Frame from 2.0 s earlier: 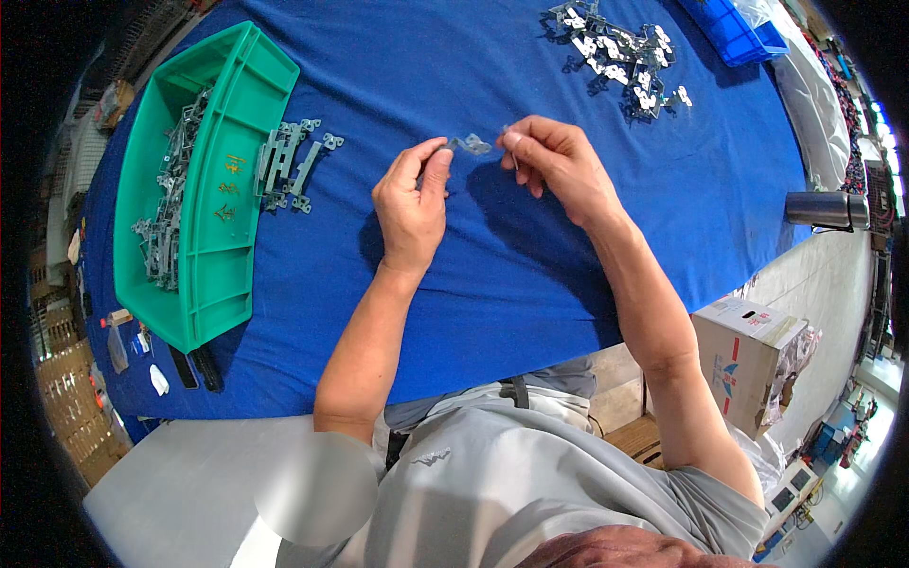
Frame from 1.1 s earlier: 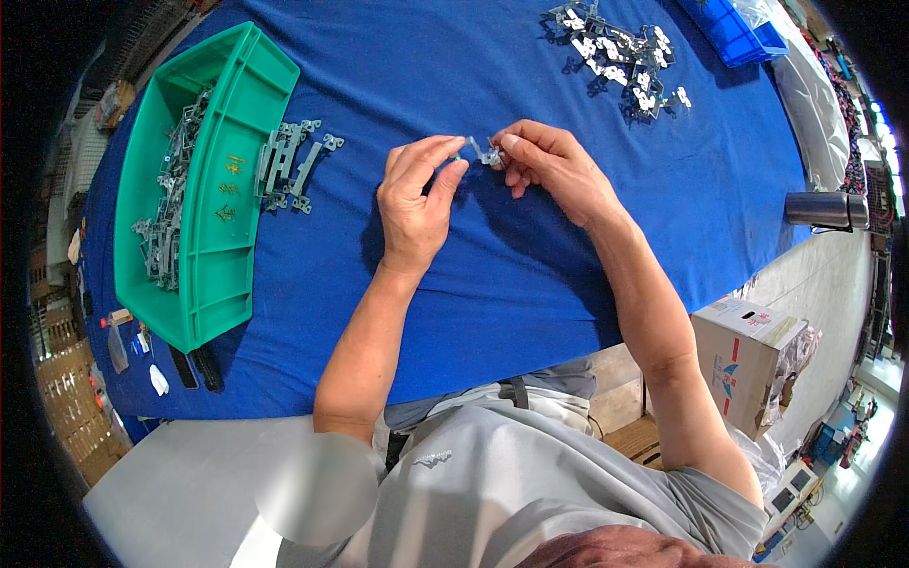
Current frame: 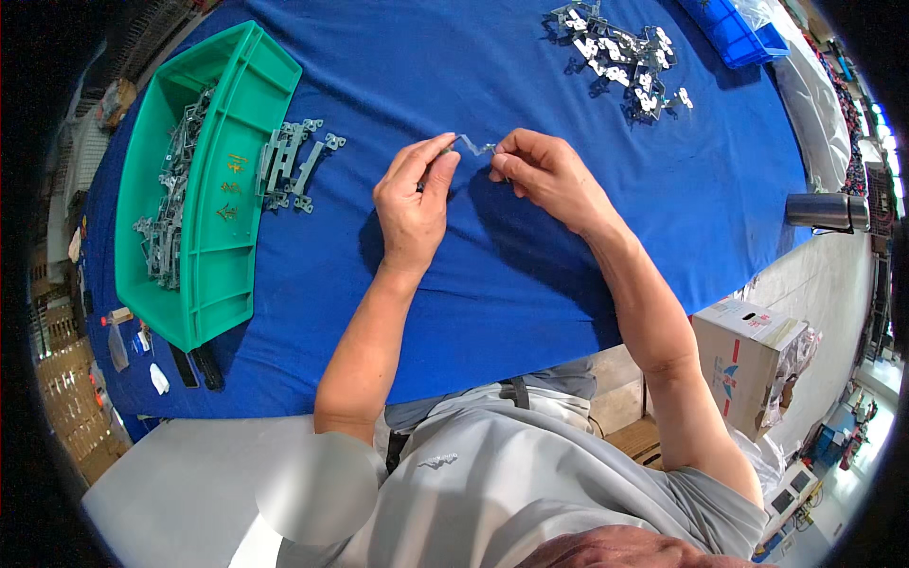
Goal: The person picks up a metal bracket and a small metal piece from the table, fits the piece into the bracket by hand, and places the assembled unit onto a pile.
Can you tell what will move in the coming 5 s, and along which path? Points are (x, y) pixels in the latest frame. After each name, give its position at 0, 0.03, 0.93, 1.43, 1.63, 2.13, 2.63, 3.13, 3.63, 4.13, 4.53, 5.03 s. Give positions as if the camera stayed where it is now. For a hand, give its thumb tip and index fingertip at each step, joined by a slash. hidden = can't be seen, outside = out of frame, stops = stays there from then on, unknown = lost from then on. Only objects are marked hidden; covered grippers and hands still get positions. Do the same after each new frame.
bent grey metal bracket: (464, 141) (468, 142) (462, 145) (465, 145) (462, 141) (468, 145) (480, 150) (462, 144) stops
small thin metal pin: hidden hidden (492, 152) (490, 153) (491, 156) (493, 152) (512, 146) (489, 154) (495, 152) (521, 133) (489, 154) (493, 152)
left hand: (452, 152)/(448, 139) (455, 152)/(450, 138) (450, 152)/(449, 146) (458, 155)/(453, 140) (455, 155)/(449, 141) (462, 159)/(453, 141) (475, 166)/(467, 148) (452, 155)/(447, 150) (465, 162)/(455, 142) (469, 163)/(461, 147) (452, 153)/(447, 144) (464, 163)/(455, 143)
right hand: (496, 157)/(494, 166) (497, 156)/(494, 166) (493, 156)/(488, 163) (495, 156)/(492, 167) (493, 158)/(491, 170) (495, 160)/(495, 161) (509, 137)/(506, 138) (493, 155)/(490, 166) (495, 157)/(493, 156) (516, 130)/(508, 134) (492, 157)/(489, 163) (496, 160)/(497, 159)

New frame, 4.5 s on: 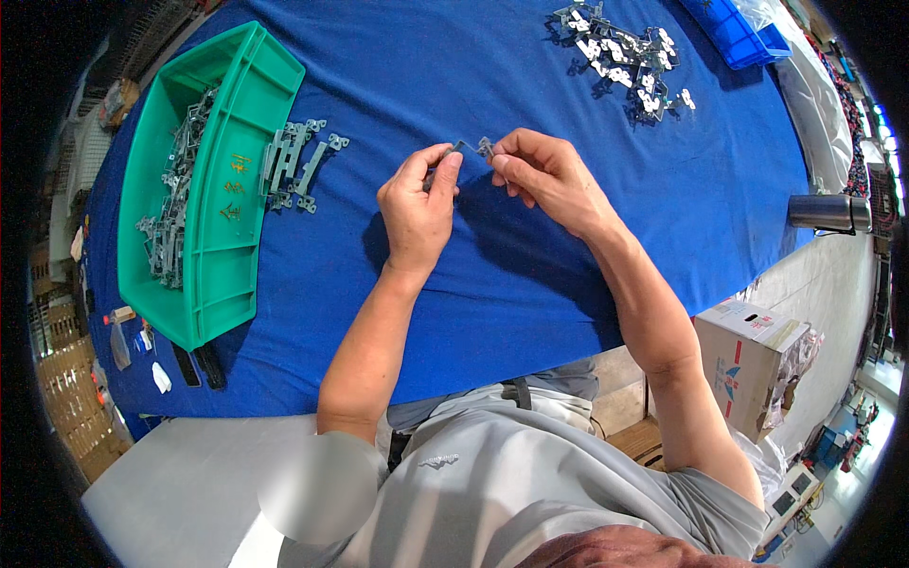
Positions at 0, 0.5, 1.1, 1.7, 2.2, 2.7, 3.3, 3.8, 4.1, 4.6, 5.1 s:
small thin metal pin: (491, 155) (496, 154) (523, 133) (495, 154) (498, 154) (512, 149) (494, 152) (492, 150) (514, 151) (495, 151) (491, 151)
left hand: (455, 154)/(450, 145) (467, 164)/(458, 145) (471, 164)/(462, 150) (458, 157)/(451, 152) (470, 164)/(460, 147) (455, 158)/(447, 150) (461, 158)/(451, 148) (474, 169)/(466, 150) (462, 160)/(454, 152) (461, 159)/(453, 147) (476, 171)/(468, 152)
right hand: (495, 158)/(491, 165) (498, 161)/(500, 160) (524, 124)/(515, 130) (498, 153)/(493, 162) (498, 159)/(498, 155) (520, 127)/(512, 135) (496, 159)/(496, 161) (497, 159)/(497, 154) (510, 137)/(504, 145) (498, 156)/(499, 162) (496, 161)/(496, 159)

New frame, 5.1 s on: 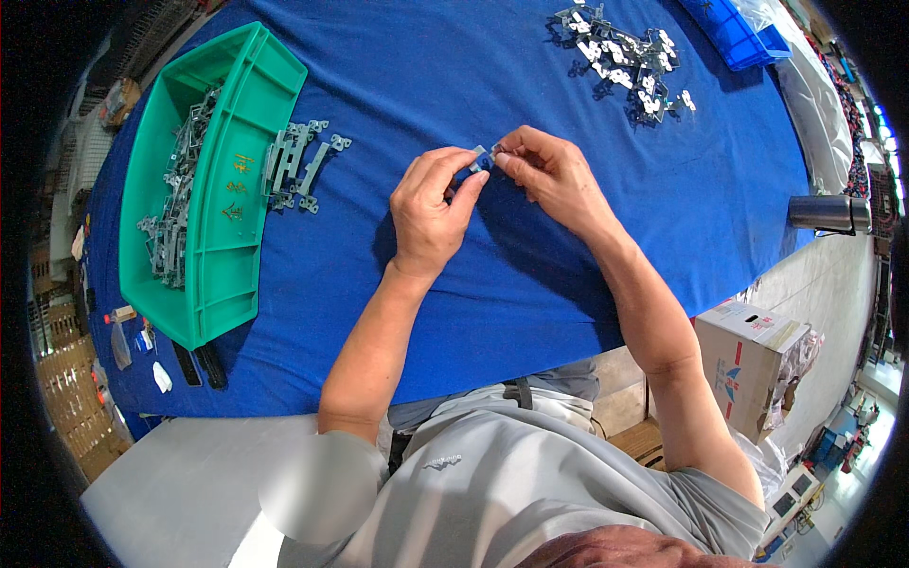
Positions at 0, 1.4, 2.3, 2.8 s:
small thin metal pin: (494, 152) (498, 152) (501, 154) (513, 141)
right hand: (499, 162)/(499, 160) (502, 155)/(507, 148) (503, 157)/(503, 158) (513, 136)/(514, 135)

